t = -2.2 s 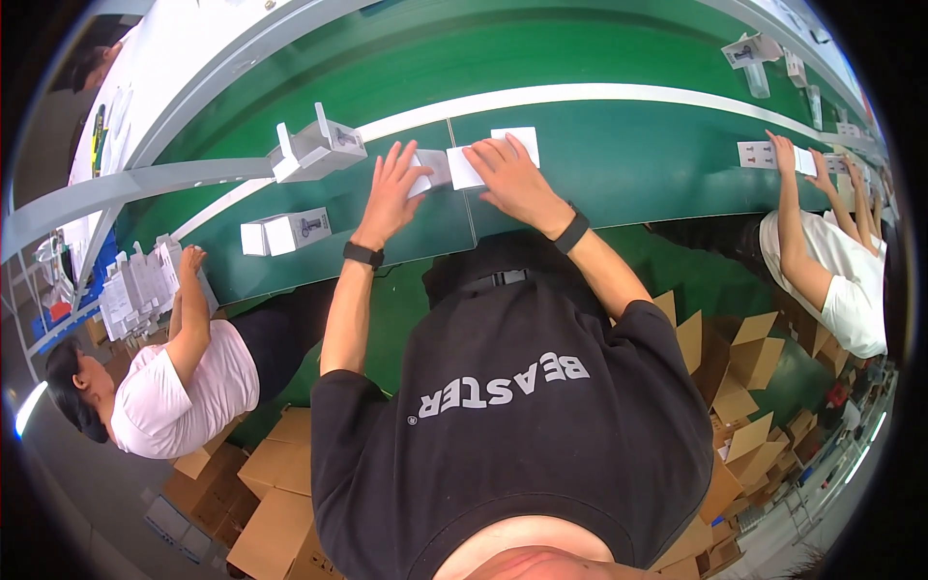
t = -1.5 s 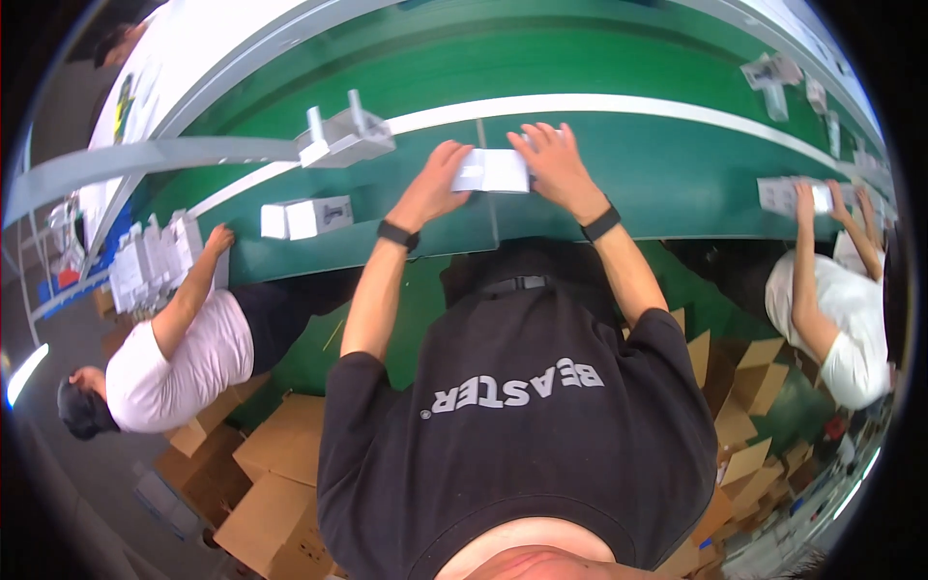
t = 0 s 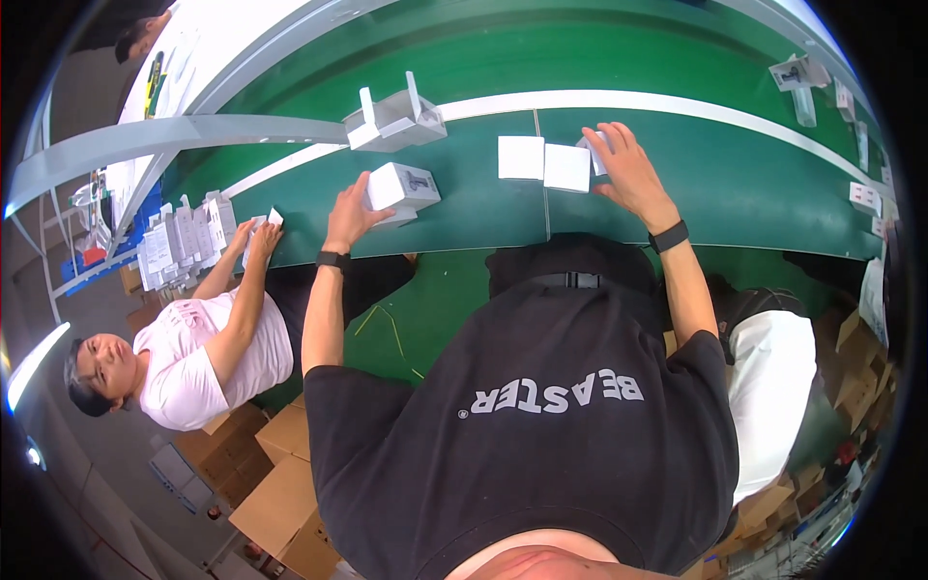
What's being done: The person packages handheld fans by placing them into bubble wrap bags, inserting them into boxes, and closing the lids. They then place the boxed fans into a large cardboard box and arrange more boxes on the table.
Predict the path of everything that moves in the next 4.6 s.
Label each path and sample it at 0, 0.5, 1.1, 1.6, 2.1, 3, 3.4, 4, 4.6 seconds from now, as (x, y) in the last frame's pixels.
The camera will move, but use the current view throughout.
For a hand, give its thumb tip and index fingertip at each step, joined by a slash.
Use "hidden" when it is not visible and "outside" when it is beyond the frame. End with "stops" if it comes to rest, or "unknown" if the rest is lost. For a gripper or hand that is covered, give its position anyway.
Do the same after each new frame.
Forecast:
closed white fan box: (521, 157) (521, 157) (521, 157) (521, 157) (529, 181) (535, 187) (532, 183) (609, 248) (680, 440)
closed white fan box: (566, 167) (566, 167) (566, 167) (566, 167) (579, 195) (593, 186) (589, 182) (645, 290) (664, 463)
closed white fan box: (594, 154) (634, 161) (634, 161) (634, 161) (613, 202) (623, 191) (613, 187) (651, 288) (644, 455)
closed white fan box: (403, 186) (469, 191) (436, 197) (466, 216) (487, 205) (532, 218) (551, 214) (653, 329) (703, 480)
closed white fan box: (394, 215) (396, 209) (359, 259) (403, 293) (468, 249) (617, 314) (683, 326) (703, 459) (710, 525)
left hand: (390, 213)/(368, 172) (458, 223)/(442, 169) (439, 216)/(417, 173) (457, 226)/(448, 172) (464, 214)/(465, 163) (470, 216)/(467, 160) (463, 216)/(459, 158) (534, 207)/(583, 173) (701, 404)/(712, 421)
right hand: (604, 187)/(588, 131) (510, 205)/(488, 148) (488, 187)/(439, 164) (560, 201)/(525, 139) (611, 230)/(609, 175) (632, 209)/(621, 163) (614, 213)/(614, 154) (628, 307)/(666, 291) (644, 448)/(658, 460)

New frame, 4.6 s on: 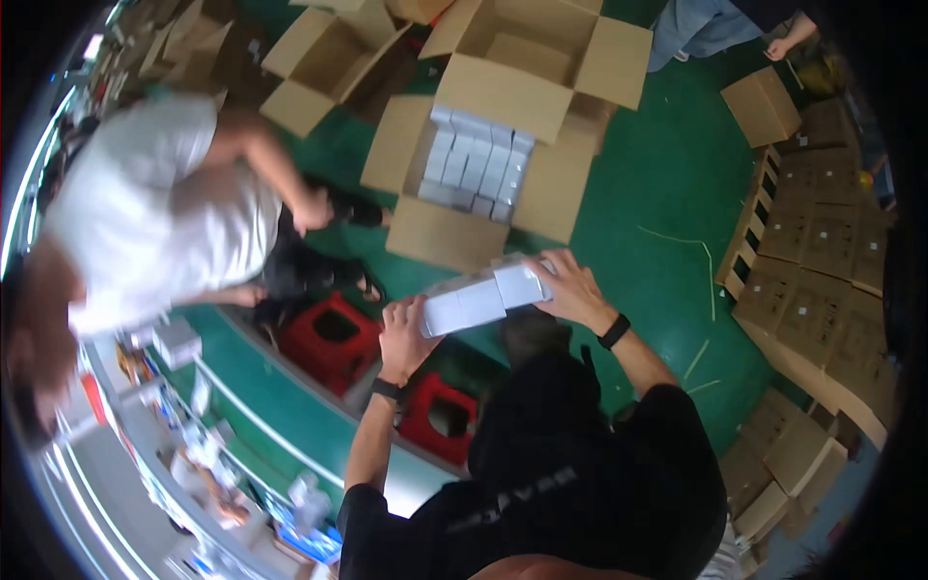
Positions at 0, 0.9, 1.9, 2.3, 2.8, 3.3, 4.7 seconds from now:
closed white fan box: (480, 302) (480, 135) hidden hidden hidden hidden hidden
closed white fan box: (516, 286) (496, 131) hidden hidden hidden hidden hidden
closed white fan box: (542, 277) (530, 165) hidden hidden hidden hidden hidden
closed white fan box: (448, 312) (455, 129) hidden hidden hidden hidden hidden
closed white fan box: (429, 318) (436, 121) hidden hidden hidden hidden hidden
bubble-wrapped handheld fan: (311, 515) (311, 515) (311, 515) (311, 515) (311, 515) (311, 515) (420, 545)
left hand: (437, 334)/(421, 296) (443, 138)/(443, 114) (537, 429)/(536, 428) (582, 415)/(584, 410) (571, 436)/(573, 432) (522, 475)/(537, 498) (420, 528)/(408, 533)
right hand: (538, 299)/(525, 262) (514, 165)/(519, 147) (511, 260)/(517, 254) (480, 303)/(483, 292) (455, 397)/(456, 388) (425, 434)/(420, 418) (402, 560)/(404, 557)

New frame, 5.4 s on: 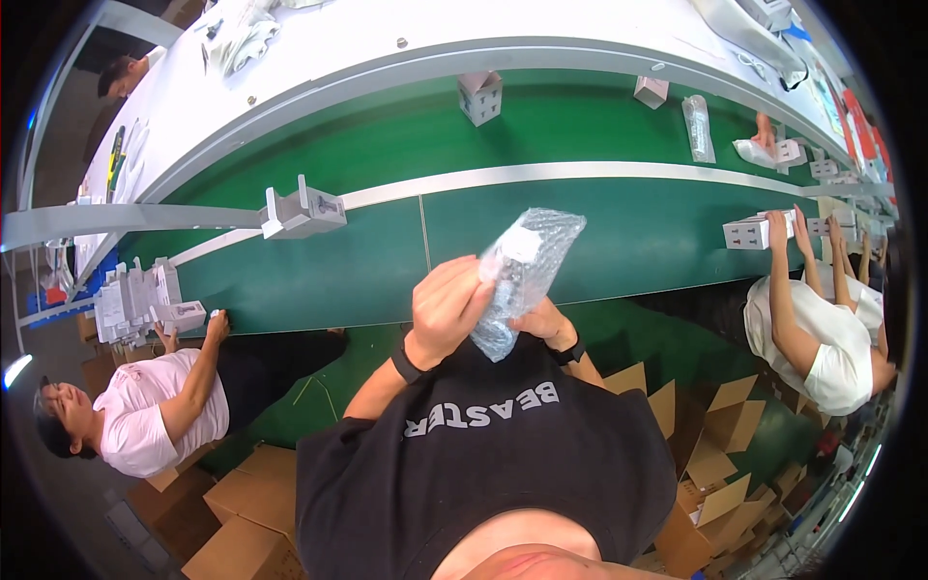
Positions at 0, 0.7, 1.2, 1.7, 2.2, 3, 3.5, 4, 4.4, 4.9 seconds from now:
bubble-wrapped handheld fan: (519, 275) (503, 294) (497, 297) (518, 214) (543, 99) (407, 96) stops
open white fan box: (480, 96) (480, 96) (480, 96) (480, 96) (480, 96) (397, 187) (358, 238) (229, 270) (254, 237) (254, 237)
left hand: (489, 285)/(484, 264) (503, 292)/(475, 222) (493, 281)/(486, 217) (413, 231)/(389, 210) (435, 306)/(410, 273) (409, 115)/(412, 110) (380, 272)/(387, 264) (248, 286)/(248, 280) (256, 256)/(256, 244) (301, 278)/(297, 268)
right hand: (503, 322)/(484, 272) (469, 317)/(501, 270) (470, 320)/(522, 282) (505, 235)/(508, 229) (522, 123)/(537, 127) (529, 292)/(542, 277) (539, 289)/(553, 273) (544, 288)/(558, 273) (535, 292)/(552, 279) (538, 297)/(554, 283)

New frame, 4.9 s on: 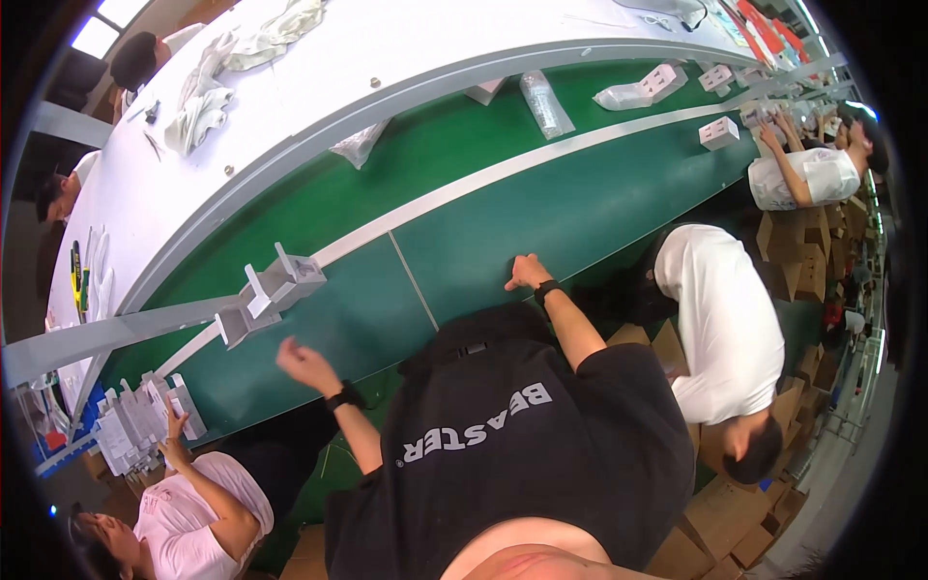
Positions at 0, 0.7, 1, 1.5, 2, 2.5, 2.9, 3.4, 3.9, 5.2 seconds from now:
bubble-wrapped handheld fan: (545, 104) (521, 108) (515, 115) (476, 228) (484, 282) (497, 294) (503, 321) (499, 313) (478, 304) (387, 166)
bubble-wrapped handheld fan: (621, 97) (621, 97) (621, 97) (621, 97) (621, 97) (621, 97) (621, 97) (621, 97) (621, 97) (584, 99)
left hand: (298, 348)/(291, 340) (412, 360)/(407, 348) (424, 392)/(419, 385) (434, 301)/(418, 276) (494, 297)/(471, 268) (510, 311)/(480, 272) (466, 334)/(487, 288) (497, 321)/(488, 276) (473, 291)/(465, 277) (433, 358)/(409, 358)
right hand: (508, 288)/(517, 271) (517, 131)/(537, 126) (502, 135)/(519, 133) (500, 236)/(498, 238) (503, 303)/(499, 284) (504, 316)/(495, 307) (516, 350)/(520, 328) (528, 301)/(537, 257) (489, 274)/(487, 276) (541, 107)/(553, 104)

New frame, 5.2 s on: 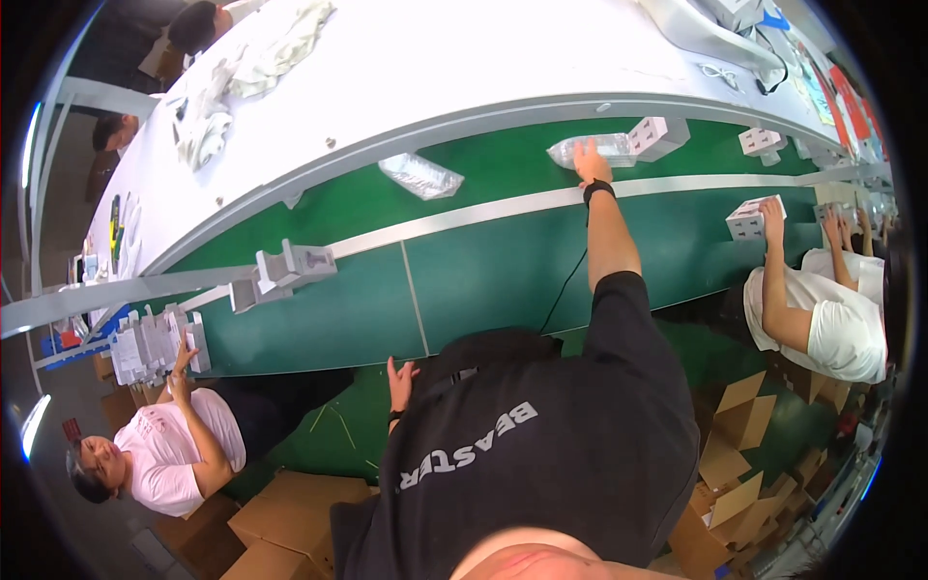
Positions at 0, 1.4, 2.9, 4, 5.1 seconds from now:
bubble-wrapped handheld fan: (589, 151) (373, 400) (390, 398) (363, 395) (302, 519)
open white printed fan box: (657, 138) (657, 138) (606, 146) (464, 322) (320, 456)
left hand: (407, 364)/(390, 356) (410, 391)/(406, 334) (413, 351)/(401, 337) (368, 352)/(366, 346) (433, 403)/(441, 389)
right hand: (571, 143)/(588, 140) (437, 412)/(444, 359) (595, 141)/(617, 133) (513, 271)/(501, 271) (445, 414)/(434, 371)

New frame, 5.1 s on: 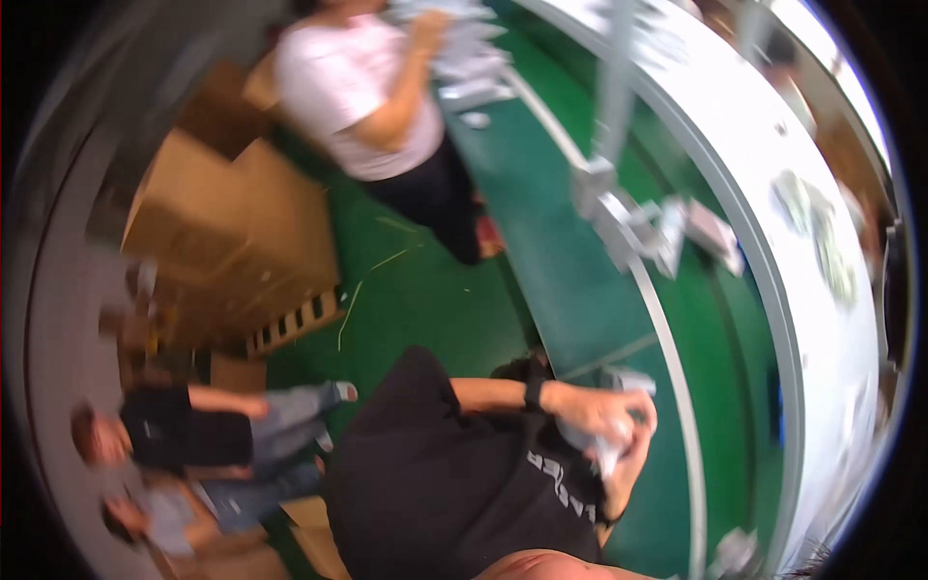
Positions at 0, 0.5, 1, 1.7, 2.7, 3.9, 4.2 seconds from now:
bubble-wrapped handheld fan: (583, 428) (596, 448) (632, 425) (648, 425) (636, 406) (623, 425) hidden
open white printed fan box: (624, 406) (631, 397) (636, 390) (626, 377) (636, 411) (636, 428) (638, 415)
small bagged fan accessory: hidden (645, 475) hidden hidden (656, 429) (636, 468) (631, 416)
left hand: (619, 448)/(622, 445) (640, 414)/(653, 404) (617, 398)/(633, 358) (613, 385)/(627, 359) (623, 397)/(637, 385) (621, 424)/(640, 392) (616, 417)/(638, 389)
right hand: (585, 445)/(616, 423) (627, 462)/(633, 452) (679, 438)/(661, 431) (685, 444)/(667, 437) (654, 417)/(667, 426) (634, 466)/(647, 462) (631, 432)/(638, 421)

